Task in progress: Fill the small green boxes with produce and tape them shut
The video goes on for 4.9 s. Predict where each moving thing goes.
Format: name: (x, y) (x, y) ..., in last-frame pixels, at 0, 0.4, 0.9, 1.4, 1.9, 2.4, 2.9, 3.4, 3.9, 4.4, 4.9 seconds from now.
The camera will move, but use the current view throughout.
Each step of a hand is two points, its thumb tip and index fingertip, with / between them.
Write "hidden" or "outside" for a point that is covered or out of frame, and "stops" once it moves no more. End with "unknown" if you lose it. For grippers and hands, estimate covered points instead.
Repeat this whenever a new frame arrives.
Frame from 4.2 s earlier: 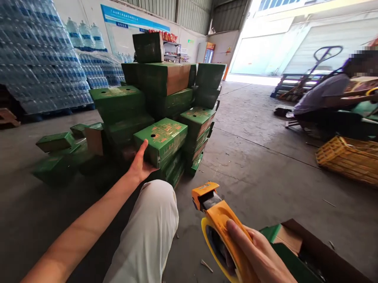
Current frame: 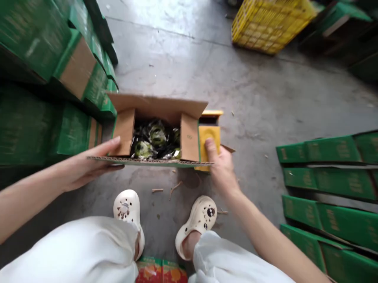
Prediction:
yellow tape dispenser: (209, 140) (163, 146) (189, 147) (189, 168) (175, 160) (168, 162) (173, 164) (177, 139) (179, 149) (161, 162) (159, 150)
small green produce box: (157, 134) (149, 152) (162, 152) (151, 165) (156, 164) (151, 164) (152, 165) (154, 164) (152, 166) (144, 167) (146, 169)
left hand: (117, 138)/(126, 141) (141, 163)/(135, 149) (148, 154)/(139, 136) (124, 171)/(131, 163) (139, 167)/(144, 154) (144, 172)/(143, 152) (143, 160)/(141, 154) (135, 148)/(131, 143) (140, 143)/(138, 147) (139, 150)/(137, 147) (138, 164)/(134, 159)
right hand: (205, 139)/(200, 147) (164, 151)/(173, 158) (183, 150)/(187, 155) (189, 171)/(188, 171) (172, 171)/(177, 168) (164, 175)/(171, 168) (171, 174)/(174, 171) (170, 148)/(175, 148) (175, 164)/(179, 159) (160, 175)/(164, 163) (158, 160)/(163, 152)

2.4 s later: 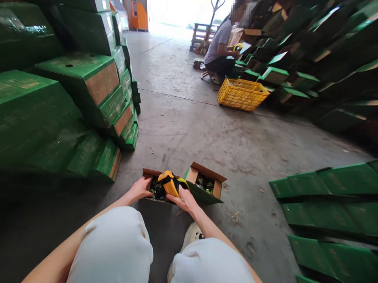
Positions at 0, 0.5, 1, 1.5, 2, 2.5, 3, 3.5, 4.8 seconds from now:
yellow tape dispenser: (171, 185) (176, 186) (179, 165) (181, 172) (166, 184) (165, 174) (167, 174) (171, 165) (164, 193)
small green produce box: (157, 187) (158, 187) (159, 184) (157, 186) (151, 187) (152, 191) (152, 187) (157, 186) (158, 203)
left hand: (151, 193)/(152, 177) (152, 182)/(150, 178) (148, 172)/(143, 168) (151, 169)/(148, 172) (151, 173)/(147, 172) (147, 186)/(143, 183) (157, 200)/(154, 182) (154, 187)/(154, 175) (152, 211)/(160, 191)
right hand: (168, 195)/(173, 190) (174, 193)/(176, 192) (175, 171)/(178, 172) (178, 182)/(181, 180) (165, 195)/(168, 185) (164, 182)/(168, 177) (164, 180)/(168, 180) (167, 174)/(171, 171) (166, 188)/(168, 196)

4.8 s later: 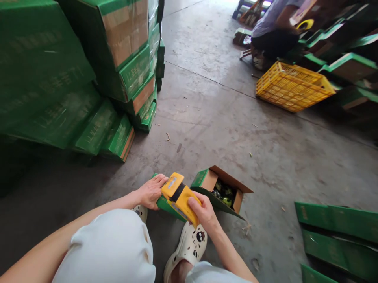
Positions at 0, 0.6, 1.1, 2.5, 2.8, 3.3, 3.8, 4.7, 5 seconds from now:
yellow tape dispenser: (181, 198) (171, 196) (171, 194) (167, 196) (167, 196) (166, 196) (166, 196) (170, 196) (183, 206)
left hand: (161, 206)/(172, 187) (151, 192)/(157, 176) (151, 196)/(156, 174) (152, 203)/(160, 174) (148, 182)/(153, 183) (155, 182)/(155, 183) (155, 185)/(157, 186) (140, 170)/(136, 174) (130, 174)/(131, 178)
right hand: (186, 194)/(185, 201) (172, 194)/(179, 202) (173, 191)/(178, 200) (169, 192)/(181, 200) (169, 193)/(179, 201) (167, 193)/(175, 200) (168, 193)/(178, 200) (173, 196)/(182, 205) (183, 202)/(194, 211)

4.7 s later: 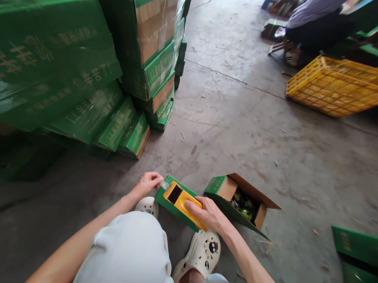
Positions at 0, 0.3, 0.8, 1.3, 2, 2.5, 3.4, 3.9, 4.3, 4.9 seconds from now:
yellow tape dispenser: (184, 204) (199, 216) (203, 221) (206, 224) (192, 212) (180, 205) (179, 200) (179, 201) (180, 202) (196, 213)
left hand: (154, 172)/(150, 175) (145, 175)/(145, 178) (178, 191)/(187, 183) (191, 199)/(194, 194) (162, 180)/(161, 180) (147, 171)/(147, 171) (162, 180)/(165, 175) (161, 182)/(165, 176) (161, 208)/(172, 174) (163, 207)/(174, 177)
right hand: (189, 203)/(197, 215) (199, 212)/(211, 223) (207, 219)/(218, 229) (210, 223)/(219, 233) (196, 212)/(206, 223) (182, 201)/(194, 211) (179, 195)/(191, 207) (180, 195)/(192, 206) (180, 195)/(192, 207) (192, 208)/(203, 222)

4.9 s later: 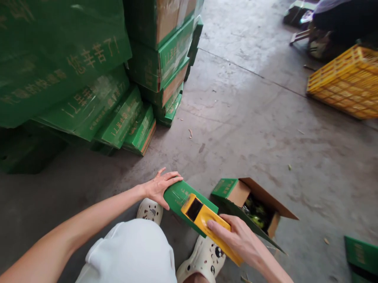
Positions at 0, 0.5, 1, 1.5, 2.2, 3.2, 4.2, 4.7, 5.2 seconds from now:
yellow tape dispenser: (208, 223) (206, 222) (207, 228) (240, 256) (228, 254) (227, 241) (215, 223) (212, 224) (208, 224)
small green produce box: (188, 206) (189, 208) (196, 210) (197, 213) (188, 213) (190, 209) (213, 190) stops
left hand: (169, 210)/(182, 178) (168, 209)/(184, 179) (182, 217)/(196, 192) (181, 217)/(196, 193) (178, 223)/(204, 206) (169, 212)/(194, 196) (198, 196)/(197, 199) (197, 199)/(198, 201) (197, 202)/(192, 200)
right hand: (204, 218)/(216, 234) (205, 216)/(215, 231) (209, 225)/(218, 237) (237, 248)/(248, 263) (227, 247)/(234, 260) (228, 236)/(234, 248) (220, 229)/(225, 233) (219, 233)/(221, 233) (213, 233)/(222, 236)

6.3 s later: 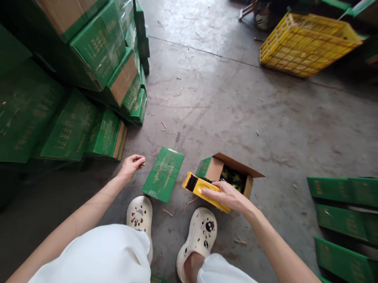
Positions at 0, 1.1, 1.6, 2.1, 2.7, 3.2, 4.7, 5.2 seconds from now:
yellow tape dispenser: (205, 192) (193, 187) (165, 173) (192, 194) (183, 188) (185, 198) (183, 194) (183, 188)
small green produce box: (163, 175) (159, 177) (155, 169) (154, 171) (153, 171) (159, 186) (162, 175) (163, 174)
left hand: (148, 159)/(145, 160) (158, 165)/(151, 158) (148, 170)/(138, 148) (149, 173)/(142, 150) (143, 169)/(145, 156) (155, 170)/(153, 166) (149, 183)/(147, 156) (164, 176)/(158, 150)
right hand: (201, 189)/(211, 197) (188, 184)/(199, 191) (162, 171)/(172, 180) (188, 191)/(196, 199) (181, 185)/(192, 192) (181, 193)/(191, 202) (180, 189)/(187, 198) (175, 179)/(181, 185)

